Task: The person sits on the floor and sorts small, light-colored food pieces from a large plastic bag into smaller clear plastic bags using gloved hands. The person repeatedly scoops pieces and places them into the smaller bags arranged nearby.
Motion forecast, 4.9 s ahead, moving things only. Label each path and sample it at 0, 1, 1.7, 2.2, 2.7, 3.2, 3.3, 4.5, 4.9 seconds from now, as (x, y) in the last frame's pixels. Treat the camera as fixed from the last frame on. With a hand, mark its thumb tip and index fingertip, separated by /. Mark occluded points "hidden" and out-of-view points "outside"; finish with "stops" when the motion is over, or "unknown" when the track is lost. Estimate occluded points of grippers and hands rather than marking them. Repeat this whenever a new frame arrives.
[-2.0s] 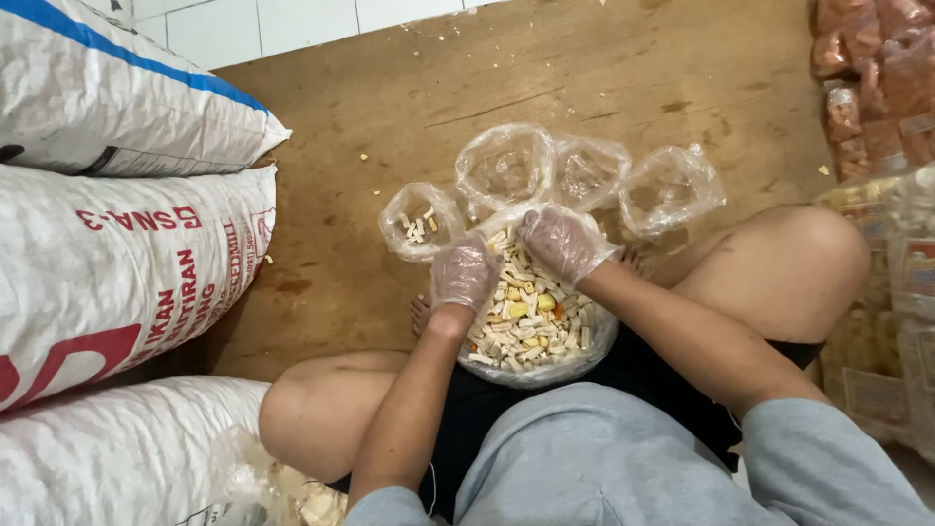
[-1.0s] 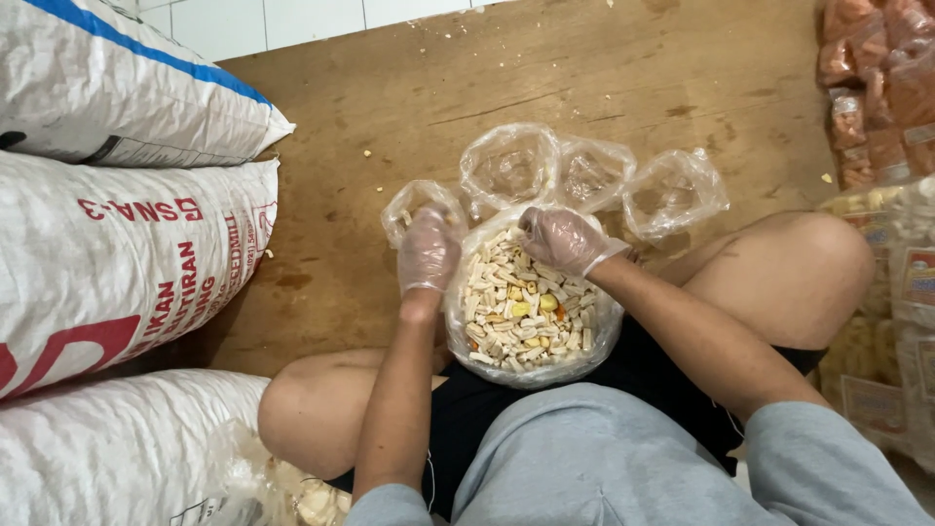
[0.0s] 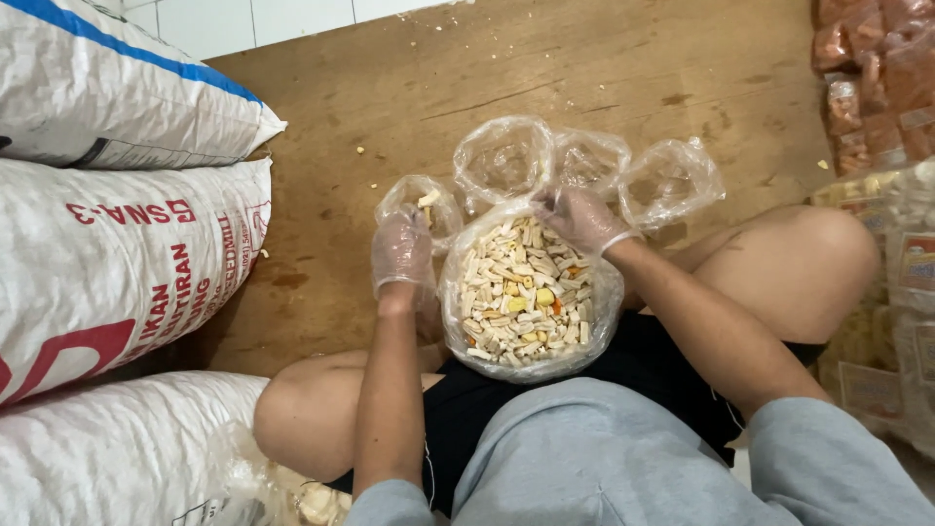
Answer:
round yellow snack piece: (545, 297) hidden (595, 184) (566, 162) stops
left hand: (426, 218)/(424, 229) (525, 310)/(506, 297) (511, 299)/(505, 295) (497, 282)/(482, 277) (490, 274)/(475, 270) (508, 261)/(509, 255) (495, 252)/(490, 243) (530, 263)/(507, 234) (533, 265)/(518, 249)
right hand: (532, 227)/(533, 214) (547, 291)/(556, 291) (596, 169)/(600, 184) (573, 194)/(581, 197) (548, 270)/(542, 263) (522, 271)/(517, 251) (523, 245)/(520, 228) (530, 255)/(522, 239) (548, 234)/(543, 217)

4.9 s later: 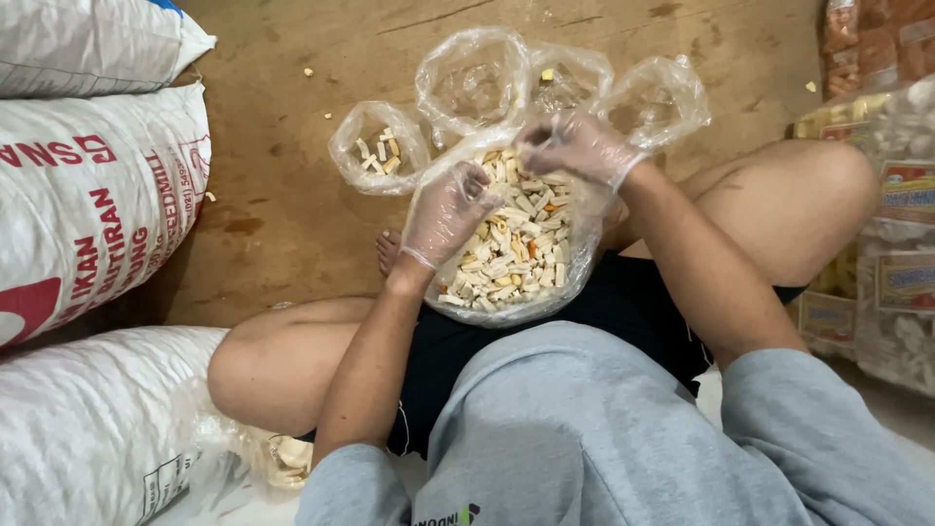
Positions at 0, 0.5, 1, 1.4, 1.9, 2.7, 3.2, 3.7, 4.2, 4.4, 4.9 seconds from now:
yellow snack chunk: hidden (561, 82) (548, 107) stops
pinch of pale snack sticks: hidden hidden hidden hidden (479, 162) (405, 145) (376, 148) hidden hidden hidden hidden
left hand: (504, 204)/(487, 187) (474, 214)/(464, 199) (464, 210)/(477, 199) (464, 212)/(478, 209) (474, 211)/(482, 198) (429, 157)/(421, 142) (474, 223)/(466, 222) (458, 216)/(450, 208) (430, 208)/(430, 213) (399, 189)/(397, 194) (361, 157)/(357, 147)
right hand: (521, 168)/(515, 148) (509, 165)/(504, 151) (497, 189)/(506, 184) (498, 187)/(492, 166) (492, 174)/(482, 149) (481, 172)/(467, 145) (474, 217)/(481, 198) (462, 207)/(471, 198) (448, 193)/(460, 192) (415, 179)/(414, 171) (397, 172)/(398, 160)

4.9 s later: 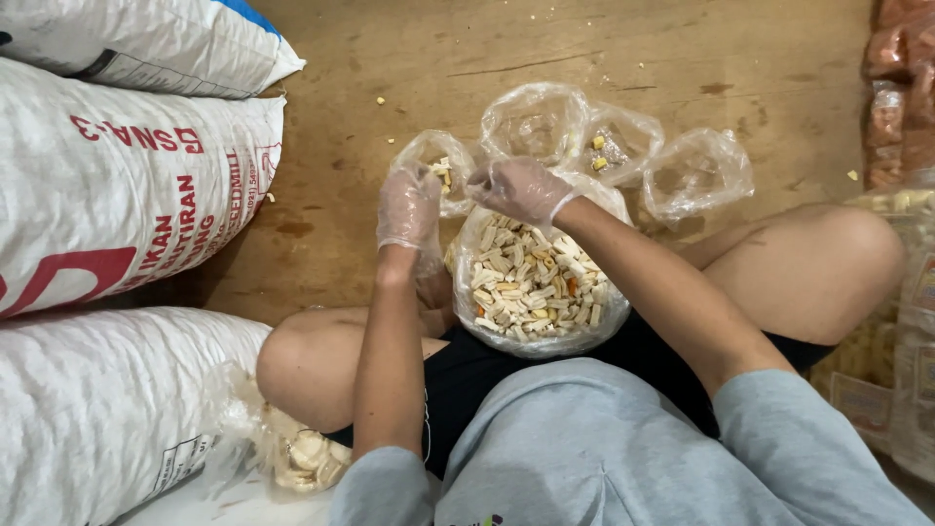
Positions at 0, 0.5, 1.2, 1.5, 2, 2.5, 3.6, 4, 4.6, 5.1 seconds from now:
left hand: (438, 183)/(434, 174) (491, 239)/(480, 242) (496, 244)/(486, 252) (488, 242)/(476, 242) (462, 207)/(442, 213) (464, 242)/(457, 248) (474, 242)/(463, 247) (488, 243)/(483, 250) (495, 237)/(493, 247) (469, 205)/(454, 210)
right hand: (467, 201)/(467, 190) (494, 224)/(509, 225) (503, 224)/(515, 228) (498, 229)/(515, 238) (497, 235)/(510, 238) (504, 250)/(511, 234) (522, 216)/(530, 219) (521, 220)/(534, 221) (468, 204)/(476, 185) (516, 219)/(529, 216)

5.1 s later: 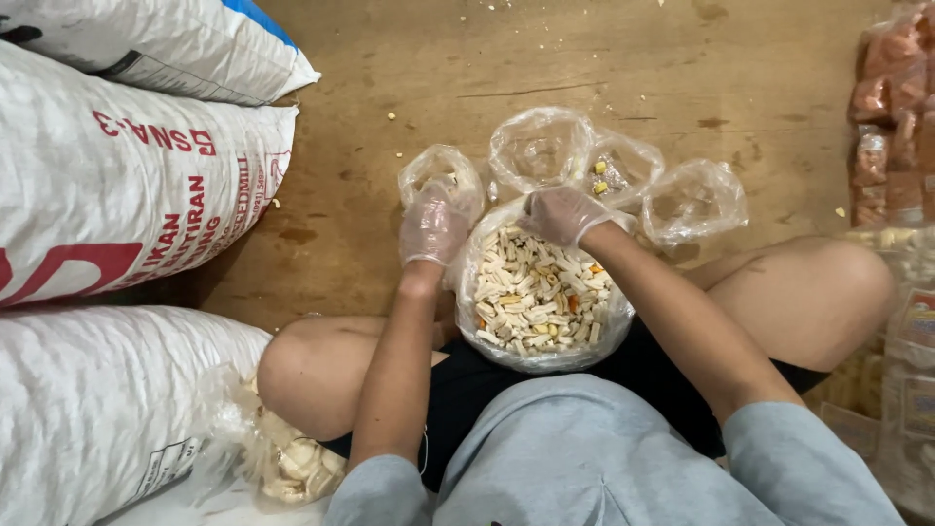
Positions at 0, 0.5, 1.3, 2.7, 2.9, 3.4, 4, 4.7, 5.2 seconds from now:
left hand: (476, 218)/(460, 222) (502, 241)/(495, 249) (497, 245)/(496, 256) (454, 200)/(433, 202) (450, 204)/(436, 211) (496, 274)/(484, 278) (511, 240)/(513, 248) (516, 247)/(512, 254) (518, 246)/(518, 246)
right hand: (519, 235)/(532, 232) (511, 238)/(520, 233) (514, 228)/(523, 225) (514, 238)/(521, 235) (518, 247)/(522, 241) (471, 195)/(479, 168) (531, 217)/(542, 214) (510, 231)/(514, 214) (523, 236)/(526, 217)

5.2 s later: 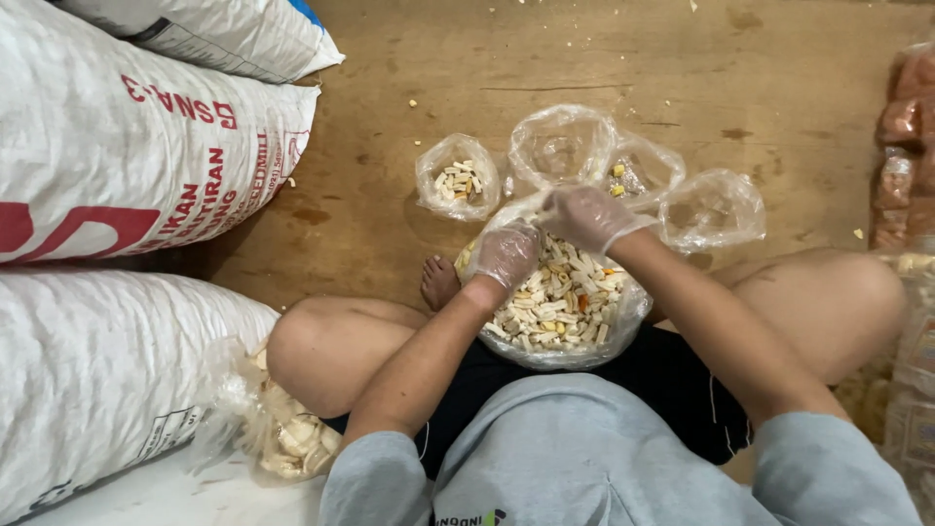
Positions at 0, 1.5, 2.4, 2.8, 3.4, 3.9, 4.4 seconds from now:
left hand: (530, 243)/(530, 243) (533, 252)/(523, 253) (504, 200)/(489, 189) (522, 195)/(520, 194) (499, 274)/(487, 278) (506, 275)/(500, 277) (528, 291)/(514, 274)
right hand: (537, 234)/(542, 215) (567, 237)/(573, 229) (559, 237)/(564, 230) (540, 226)/(543, 210) (530, 235)/(528, 225) (530, 227)/(541, 230) (534, 229)/(529, 208)

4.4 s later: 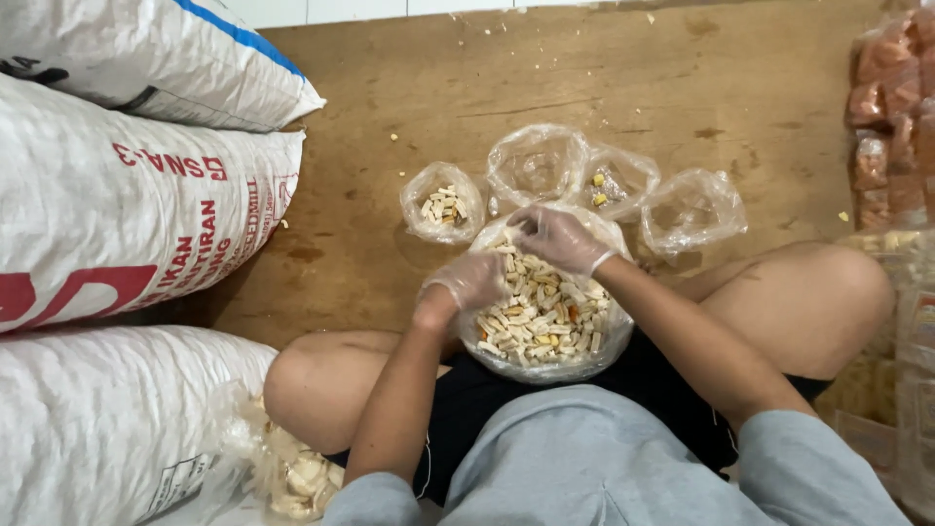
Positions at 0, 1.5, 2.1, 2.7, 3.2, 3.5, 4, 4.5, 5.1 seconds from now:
pinch of pale snack sticks: hidden hidden hidden hidden (511, 221) (500, 218) (450, 202) (443, 204) hidden
left hand: (513, 309)/(499, 294) (499, 235)/(488, 243) (498, 264)/(497, 274) (501, 258)/(502, 265) (515, 250)/(516, 250) (506, 215)/(507, 208) (446, 192)/(441, 191) (526, 270)/(508, 275) (513, 312)/(507, 296)
right hand: (515, 248)/(508, 228) (514, 241)/(525, 247) (531, 235)/(530, 223) (529, 236)/(531, 222) (532, 229)/(535, 212) (507, 237)/(510, 226) (521, 220)/(523, 207) (524, 265)/(533, 261) (545, 246)/(547, 236)

